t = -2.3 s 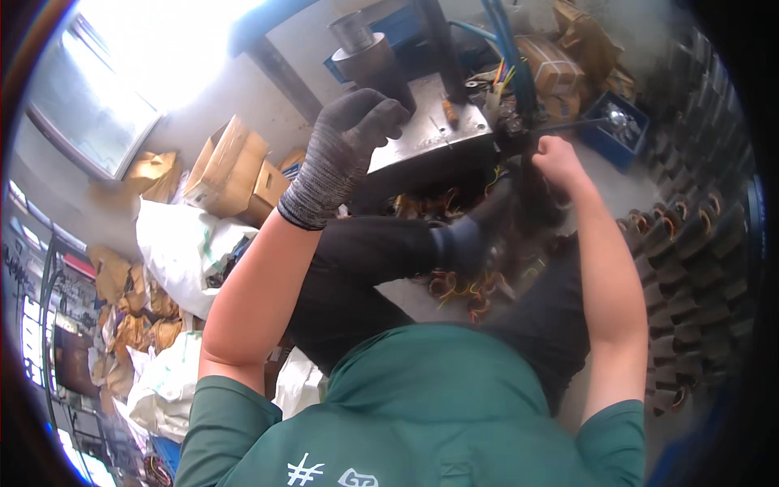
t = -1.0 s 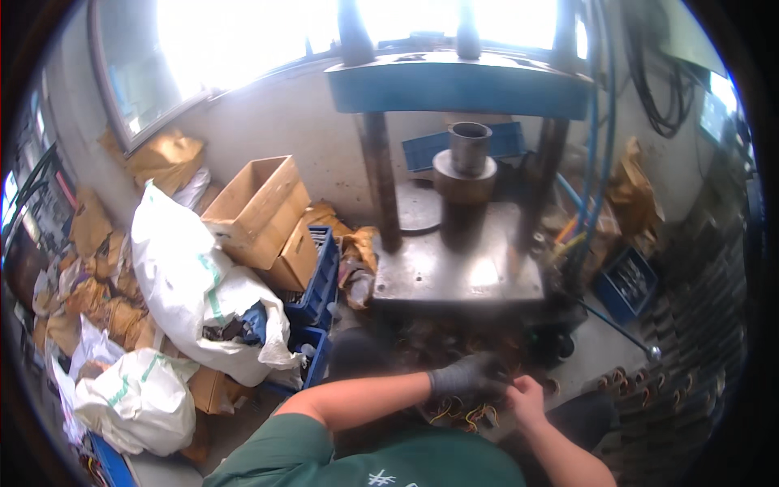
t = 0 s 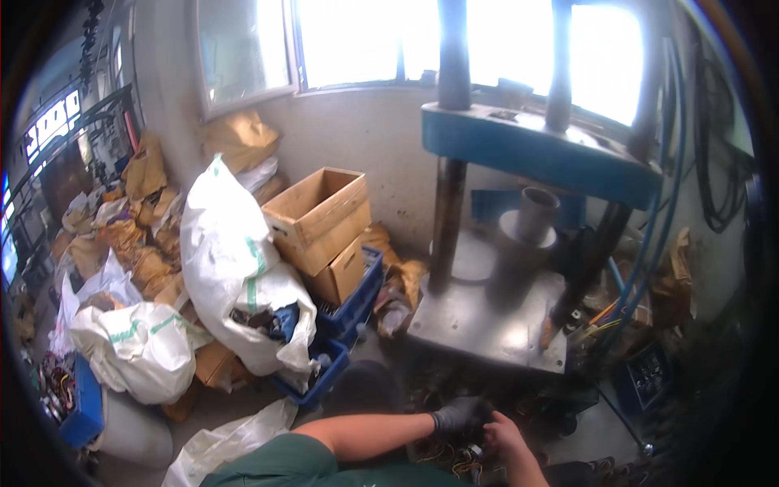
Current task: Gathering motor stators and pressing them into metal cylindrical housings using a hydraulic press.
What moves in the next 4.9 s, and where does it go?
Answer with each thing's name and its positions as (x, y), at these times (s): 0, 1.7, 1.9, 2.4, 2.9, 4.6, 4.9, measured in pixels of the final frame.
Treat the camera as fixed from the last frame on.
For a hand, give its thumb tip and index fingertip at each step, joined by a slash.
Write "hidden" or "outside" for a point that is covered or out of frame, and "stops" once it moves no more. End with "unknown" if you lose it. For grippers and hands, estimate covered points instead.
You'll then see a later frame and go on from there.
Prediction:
left hand: (485, 422)/(489, 414) (484, 434)/(491, 424) (479, 420)/(484, 414) (471, 422)/(473, 416) (468, 435)/(468, 430) (485, 445)/(487, 440) (454, 438)/(466, 428)
right hand: (485, 426)/(493, 411) (516, 405)/(507, 403) (489, 402)/(491, 390) (481, 380)/(471, 377) (449, 368)/(448, 366) (458, 408)/(453, 406) (427, 410)/(429, 405)

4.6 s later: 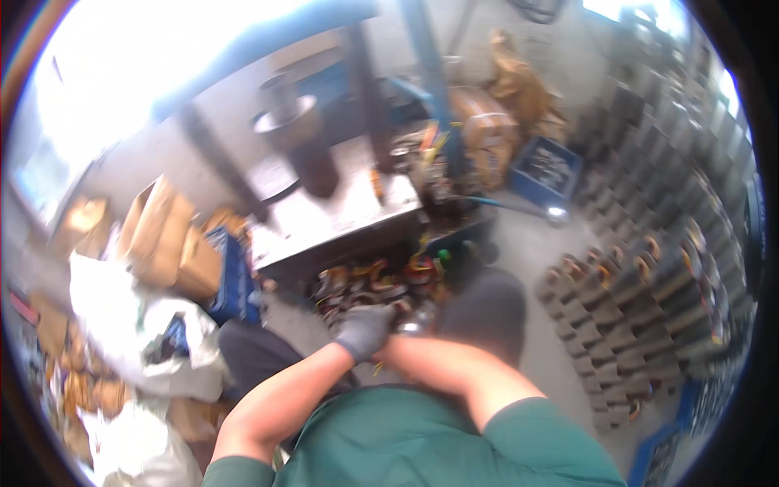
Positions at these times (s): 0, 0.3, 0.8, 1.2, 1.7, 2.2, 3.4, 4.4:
left hand: (378, 325)/(379, 319) (354, 340)/(355, 324) (375, 324)/(373, 305) (383, 308)/(372, 302) (386, 299)/(380, 292) (405, 308)/(406, 294) (405, 308)/(405, 311) (345, 290)/(344, 289)
right hand: (363, 312)/(360, 314) (342, 335)/(341, 330) (329, 316)/(326, 309) (357, 283)/(352, 275) (378, 270)/(371, 256) (372, 268)/(361, 259) (385, 267)/(379, 260) (299, 306)/(292, 306)

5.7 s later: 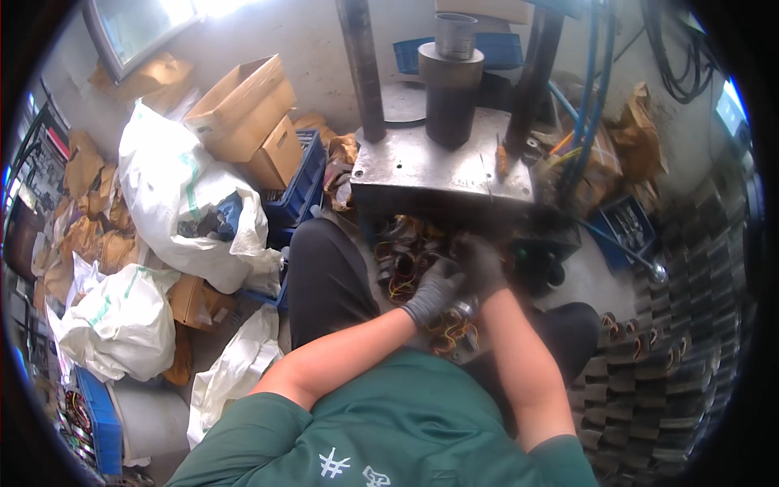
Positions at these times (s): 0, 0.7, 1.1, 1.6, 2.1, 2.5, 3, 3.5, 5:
copper-wound motor stator: hidden hidden hidden hidden hidden hidden hidden (469, 223) (494, 194)
left hand: (458, 272)/(456, 265) (312, 466)/(312, 467) (312, 465)/(311, 467) (310, 384)/(308, 386) (315, 358)/(311, 361) (306, 397)/(301, 402) (304, 262)/(303, 255) (448, 226)/(444, 208) (476, 190)/(491, 178)
right hand: (455, 243)/(455, 235) (498, 230)/(491, 215) (520, 239)/(514, 223) (489, 265)/(471, 240) (492, 270)/(490, 260) (504, 268)/(502, 260) (457, 257)/(465, 245) (455, 251)/(460, 233) (515, 177)/(491, 182)

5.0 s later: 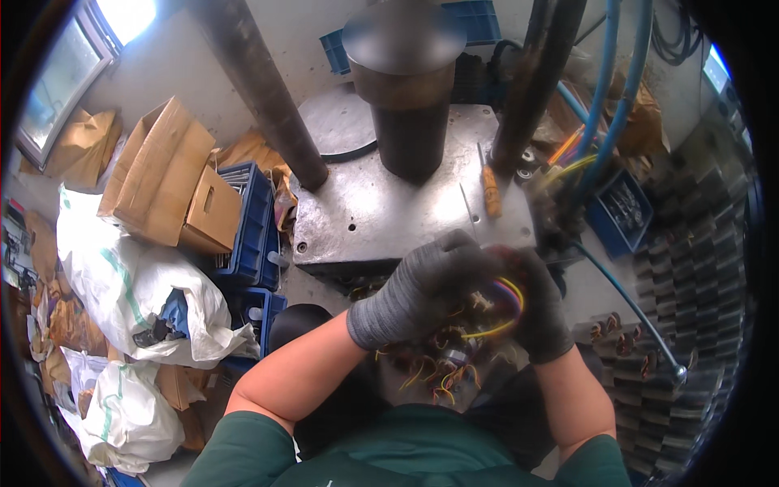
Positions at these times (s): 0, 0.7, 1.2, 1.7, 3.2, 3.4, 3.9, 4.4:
copper-wound motor stator: (503, 284) (495, 275) (491, 276) (493, 273) (504, 271) (508, 274) (427, 203) (401, 191)
left hand: (477, 283)/(500, 269) (495, 285)/(489, 247) (481, 280)/(480, 247) (478, 274)/(474, 248) (496, 295)/(489, 227) (498, 294)/(494, 233) (374, 184)/(438, 179) (351, 185)/(422, 176)
right hand: (533, 255)/(495, 250) (482, 300)/(498, 248) (485, 296)/(496, 246) (503, 280)/(492, 245) (548, 270)/(502, 235) (561, 271)/(508, 238) (497, 263)/(485, 243) (509, 210)/(507, 203)

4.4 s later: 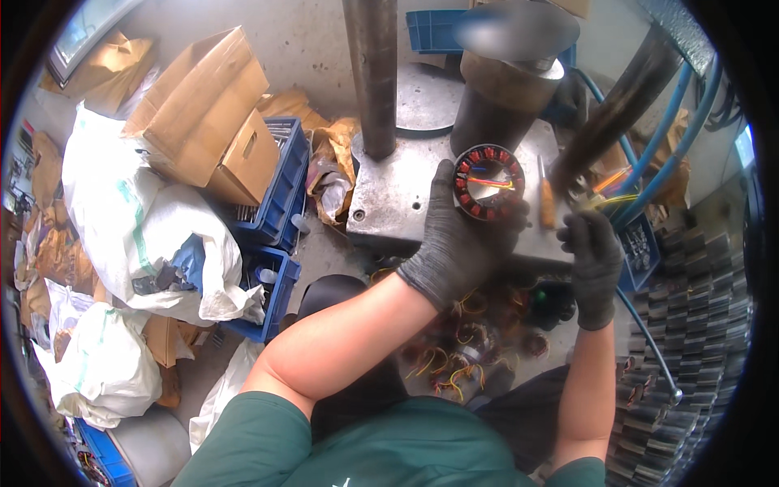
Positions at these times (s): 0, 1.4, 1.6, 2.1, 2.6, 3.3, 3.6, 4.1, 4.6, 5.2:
copper-wound motor stator: (488, 183) (543, 270) (539, 269) (523, 250) (534, 234) (514, 235) (503, 230) (526, 221) (544, 222) (520, 160)
blue press lever with ball knob: (648, 341) (648, 341) (648, 341) (648, 341) (648, 341) (648, 341) (648, 341) (648, 341) (643, 334) (672, 264)
thin metal pin: hidden (562, 274) (566, 275) (593, 285) hidden hidden hidden hidden hidden hidden
left hand: (438, 163)/(510, 174) (529, 239)/(548, 255) (515, 230)/(540, 255) (483, 215)/(535, 248) (476, 197)/(551, 231) (448, 199)/(534, 215) (449, 193)/(533, 214) (537, 261)/(528, 193) (556, 253)/(541, 196) (530, 192)/(504, 126)
right hand: (573, 226)/(572, 218) (554, 259)/(560, 244) (557, 259)/(559, 248) (570, 259)/(574, 251) (587, 254)/(577, 242) (534, 257)/(538, 242) (521, 255)/(525, 236) (536, 263)/(543, 246) (675, 393)/(683, 384) (719, 262)/(736, 263)

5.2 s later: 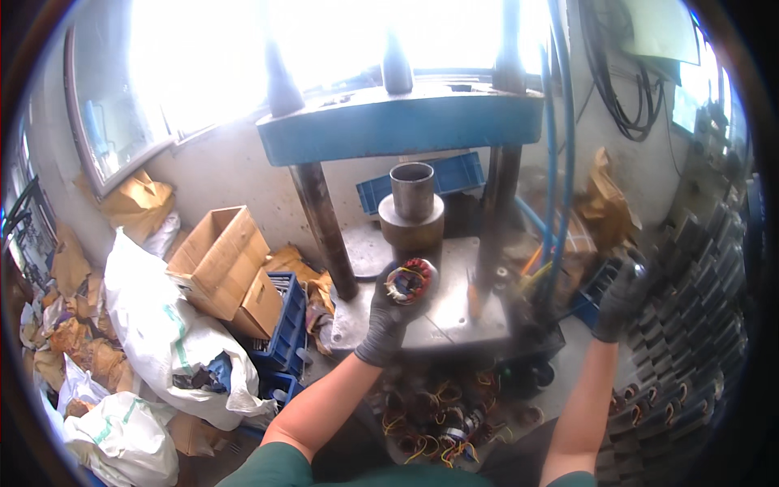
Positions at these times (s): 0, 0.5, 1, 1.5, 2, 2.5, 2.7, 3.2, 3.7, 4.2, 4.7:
copper-wound motor stator: (410, 282) (401, 159) (407, 164) (409, 166) (415, 164) (408, 164) stops
shiny metal cylindrical housing: hidden hidden hidden hidden hidden (302, 435) (302, 435) (309, 426) (283, 320) (339, 182) (362, 144)
blue press lever with ball knob: (596, 292) (576, 306) (574, 315) (575, 318) (603, 327) (592, 338) (592, 338) (592, 338) (585, 347) (574, 350) (572, 348)
left hand: (426, 299)/(405, 264) (414, 157)/(401, 143) (422, 173)/(395, 156) (424, 178)/(399, 154) (435, 181)/(397, 156) (270, 373)/(265, 366) (291, 432)/(284, 426) (318, 433)/(309, 431) (258, 328)/(284, 309) (337, 188)/(332, 176) (366, 130)/(346, 139)
right hand: (633, 260)/(654, 246) (629, 270)/(643, 258) (631, 270)/(638, 260) (631, 273)/(638, 262) (651, 280)/(655, 263) unknown

